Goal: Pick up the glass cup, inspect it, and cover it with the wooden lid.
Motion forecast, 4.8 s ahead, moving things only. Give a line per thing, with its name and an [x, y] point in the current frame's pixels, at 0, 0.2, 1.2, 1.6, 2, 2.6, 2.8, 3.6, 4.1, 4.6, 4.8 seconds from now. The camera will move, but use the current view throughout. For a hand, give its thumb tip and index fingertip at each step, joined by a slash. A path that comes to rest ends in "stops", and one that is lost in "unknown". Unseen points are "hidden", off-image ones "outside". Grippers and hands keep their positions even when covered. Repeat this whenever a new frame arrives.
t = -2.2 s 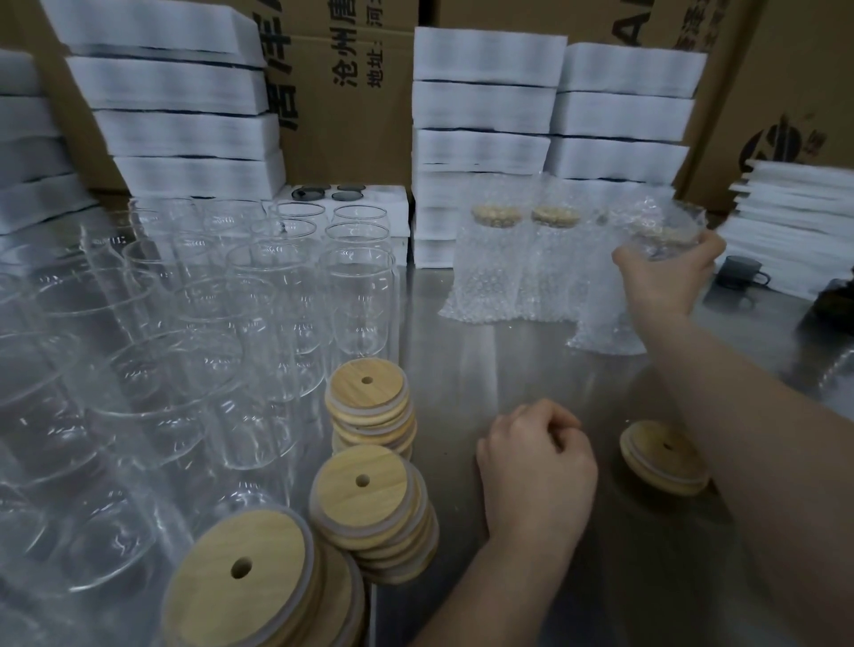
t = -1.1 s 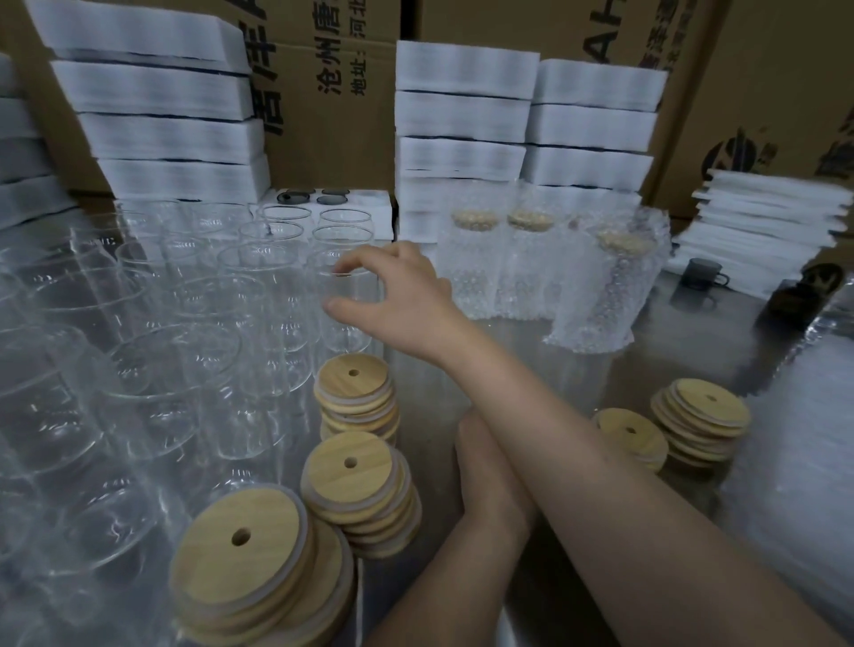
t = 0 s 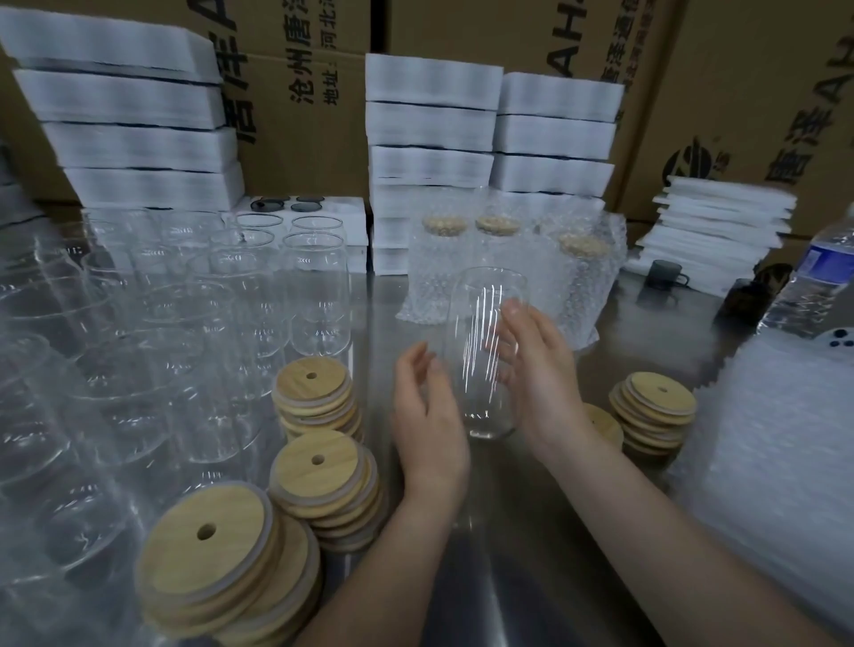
clear glass cup: [486, 352] [483, 354] [453, 351] [459, 352] [468, 352] [462, 363] [465, 363] [459, 368] [466, 368] [490, 376] [492, 380]
left hand: [440, 355]/[434, 341] [506, 367]/[456, 334] [485, 354]/[424, 329] [464, 338]/[447, 345] [420, 348]/[423, 317] [469, 346]/[442, 328] [437, 338]/[466, 335] [448, 344]/[417, 330] [451, 335]/[446, 329] [428, 344]/[460, 328] [449, 341]/[462, 322]
right hand: [501, 305]/[500, 305] [501, 311]/[490, 310] [486, 326]/[469, 305] [500, 309]/[461, 312] [507, 309]/[470, 316] [501, 311]/[458, 326] [500, 314]/[467, 322] [489, 314]/[450, 326] [489, 317]/[459, 335] [511, 307]/[488, 323] [527, 281]/[484, 291]

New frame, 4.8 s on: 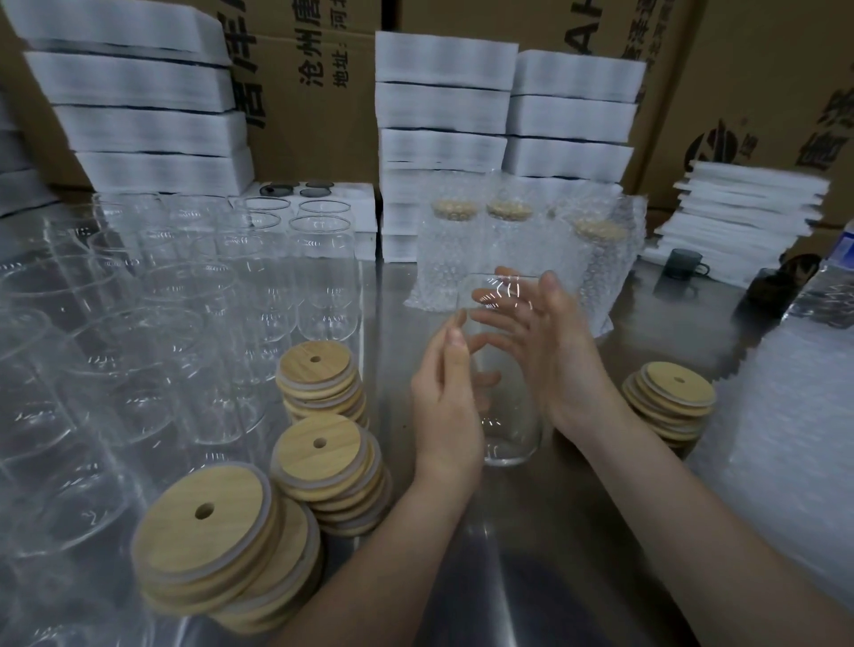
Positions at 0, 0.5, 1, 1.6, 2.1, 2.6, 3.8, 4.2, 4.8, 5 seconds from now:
clear glass cup: [500, 367] [503, 343] [491, 349] [493, 347] [469, 335] [474, 334] [445, 353] [448, 359] [458, 362] [455, 360]
left hand: [456, 325]/[469, 306] [553, 371]/[464, 280] [514, 378]/[473, 294] [520, 373]/[458, 298] [520, 357]/[421, 302] [529, 358]/[434, 290] [429, 312]/[465, 325] [404, 321]/[478, 332] [410, 333]/[489, 338] [405, 329]/[484, 327]
right hand: [538, 263]/[493, 275] [522, 291]/[507, 265] [500, 298]/[517, 286] [525, 279]/[513, 291] [496, 329]/[473, 274] [510, 290]/[489, 274] [473, 349]/[464, 314] [470, 416]/[455, 318] [480, 345]/[488, 318] [502, 330]/[490, 322]

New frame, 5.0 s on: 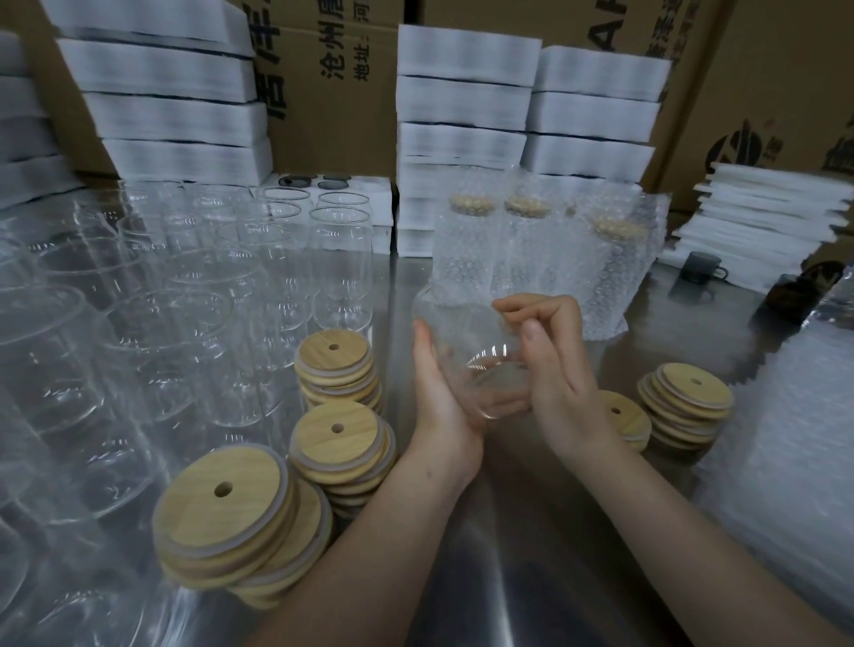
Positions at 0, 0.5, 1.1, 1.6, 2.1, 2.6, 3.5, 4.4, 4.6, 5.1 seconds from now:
clear glass cup: [472, 352] [452, 335] [452, 328] [449, 318] [440, 325] stops
round wooden lid: [623, 414] [623, 414] [623, 414] [606, 391] [593, 374] [583, 359] [559, 364] [558, 336] [549, 335] [543, 344]
left hand: [421, 320]/[500, 321] [415, 311]/[438, 312] [496, 309]/[458, 314] [491, 322]/[414, 293] [474, 338]/[393, 301] [470, 344]/[376, 295] [548, 384]/[539, 297] [572, 420]/[579, 330] [553, 412]/[548, 319] [517, 364]/[510, 306]
right hand: [521, 323]/[509, 315] [477, 349]/[479, 307] [468, 367]/[490, 286] [515, 353]/[510, 311] [557, 432]/[565, 372] [541, 359]/[546, 364] [548, 311]/[524, 326] [593, 314]/[547, 299] [572, 315]/[535, 296] [550, 300]/[517, 318]

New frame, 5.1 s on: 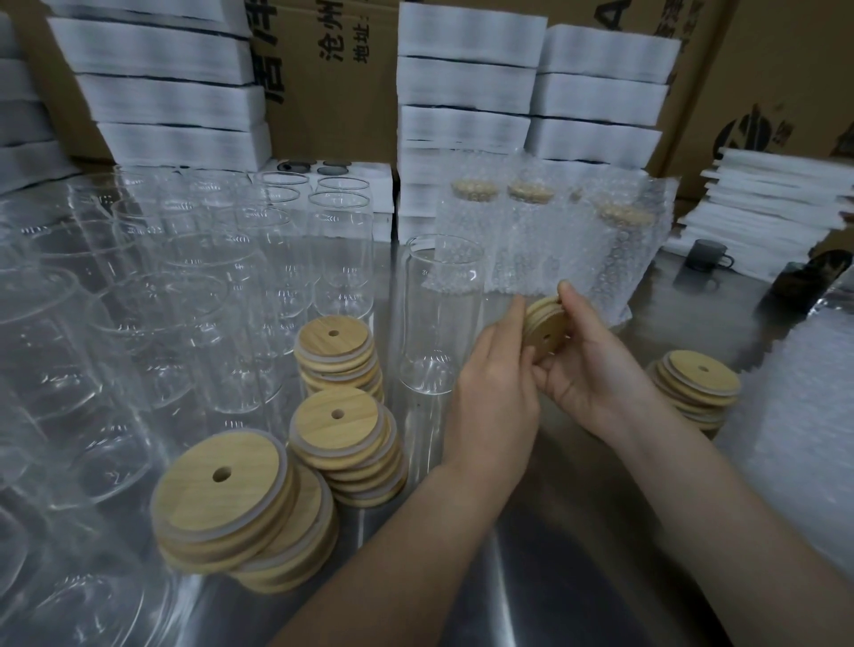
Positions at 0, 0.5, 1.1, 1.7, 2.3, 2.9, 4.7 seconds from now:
clear glass cup: [438, 316] [438, 316] [438, 316] [438, 316] [442, 313] [512, 318] hidden
round wooden lid: [547, 328] [547, 330] [548, 316] [541, 324] [552, 310] [569, 276] hidden
left hand: [520, 350]/[513, 291] [562, 357]/[527, 281] [589, 372]/[575, 303] [505, 334]/[465, 254] [482, 344]/[396, 305] [489, 368]/[461, 285] unknown
right hand: [554, 285]/[520, 304] [559, 289]/[513, 300] [592, 289]/[533, 283] [570, 295]/[531, 292] [571, 279]/[540, 274] [569, 277]/[574, 233] unknown

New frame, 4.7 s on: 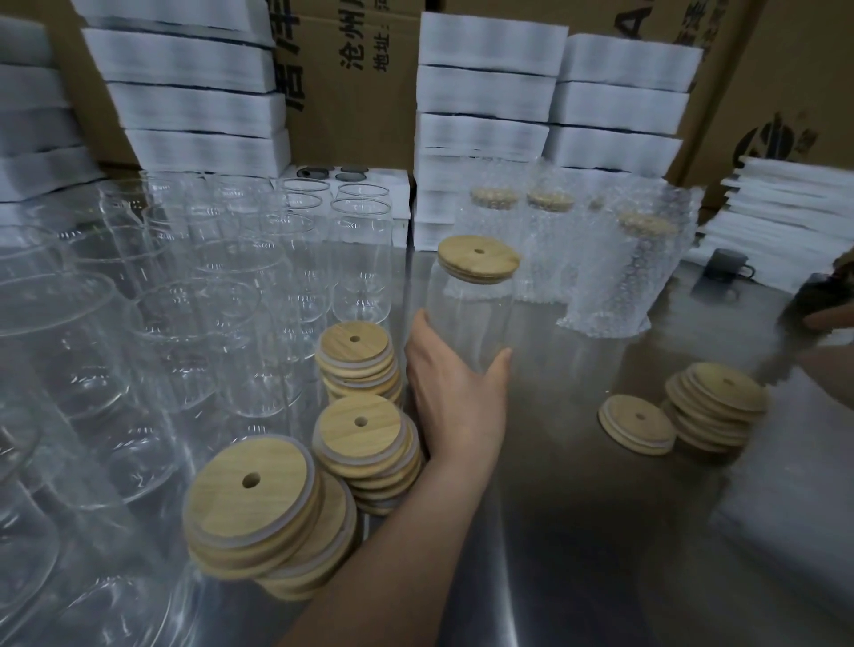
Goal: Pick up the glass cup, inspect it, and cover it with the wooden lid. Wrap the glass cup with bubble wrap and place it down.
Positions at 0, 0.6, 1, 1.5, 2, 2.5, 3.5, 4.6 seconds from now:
clear glass cup: hidden [461, 322] [461, 322] [461, 322] [461, 322] [461, 322] [461, 322] [594, 298]
round wooden lid: hidden [469, 254] [469, 254] [469, 254] [469, 254] [469, 254] [469, 254] [647, 220]
bubble wrap bag: hidden hidden hidden hidden [626, 347] [552, 347] [523, 364] [536, 354]

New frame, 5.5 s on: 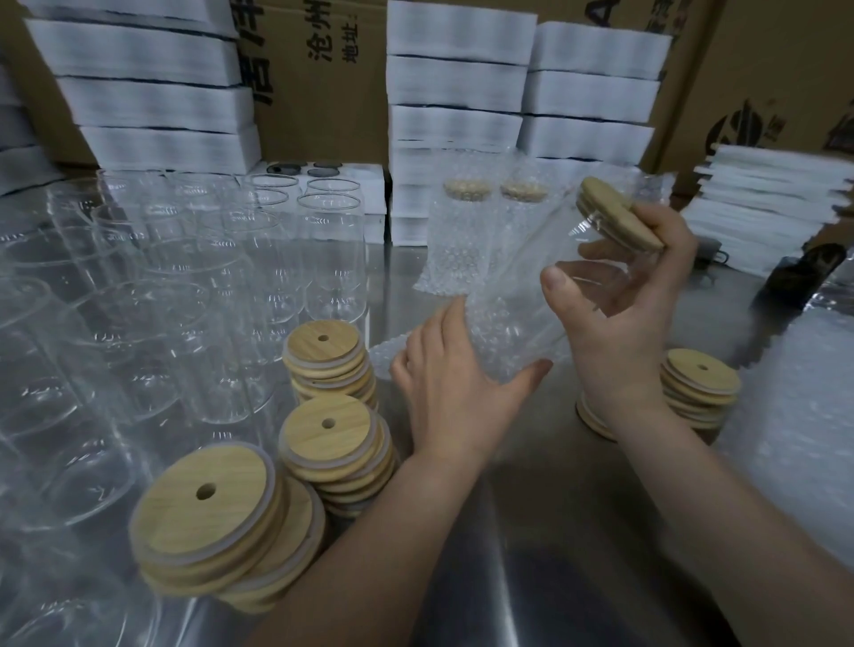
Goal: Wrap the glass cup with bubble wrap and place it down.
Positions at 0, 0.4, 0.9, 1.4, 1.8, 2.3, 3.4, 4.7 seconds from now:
clear glass cup: [558, 287] [523, 289] [540, 288] [536, 280] [509, 295] [490, 309] [504, 332] [506, 340]
round wooden lid: [619, 215] [564, 232] [577, 222] [585, 211] [533, 237] [504, 261] [505, 263] [510, 270]
bubble wrap bag: [480, 340] [484, 326] [499, 318] [507, 310] [499, 314] [487, 319] [514, 317] [509, 331]
left hand: [552, 358]/[462, 289] [551, 346]/[456, 279] [542, 372]/[464, 255] [539, 356]/[460, 289] [533, 351]/[465, 295] [533, 342]/[463, 289] [552, 344]/[466, 281] [458, 252]/[434, 262]
right hand: [549, 264]/[633, 206] [510, 293]/[574, 225] [516, 285]/[597, 205] [524, 278]/[617, 189] [491, 303]/[550, 217] [501, 292]/[507, 247] [547, 298]/[536, 277] [568, 263]/[592, 286]

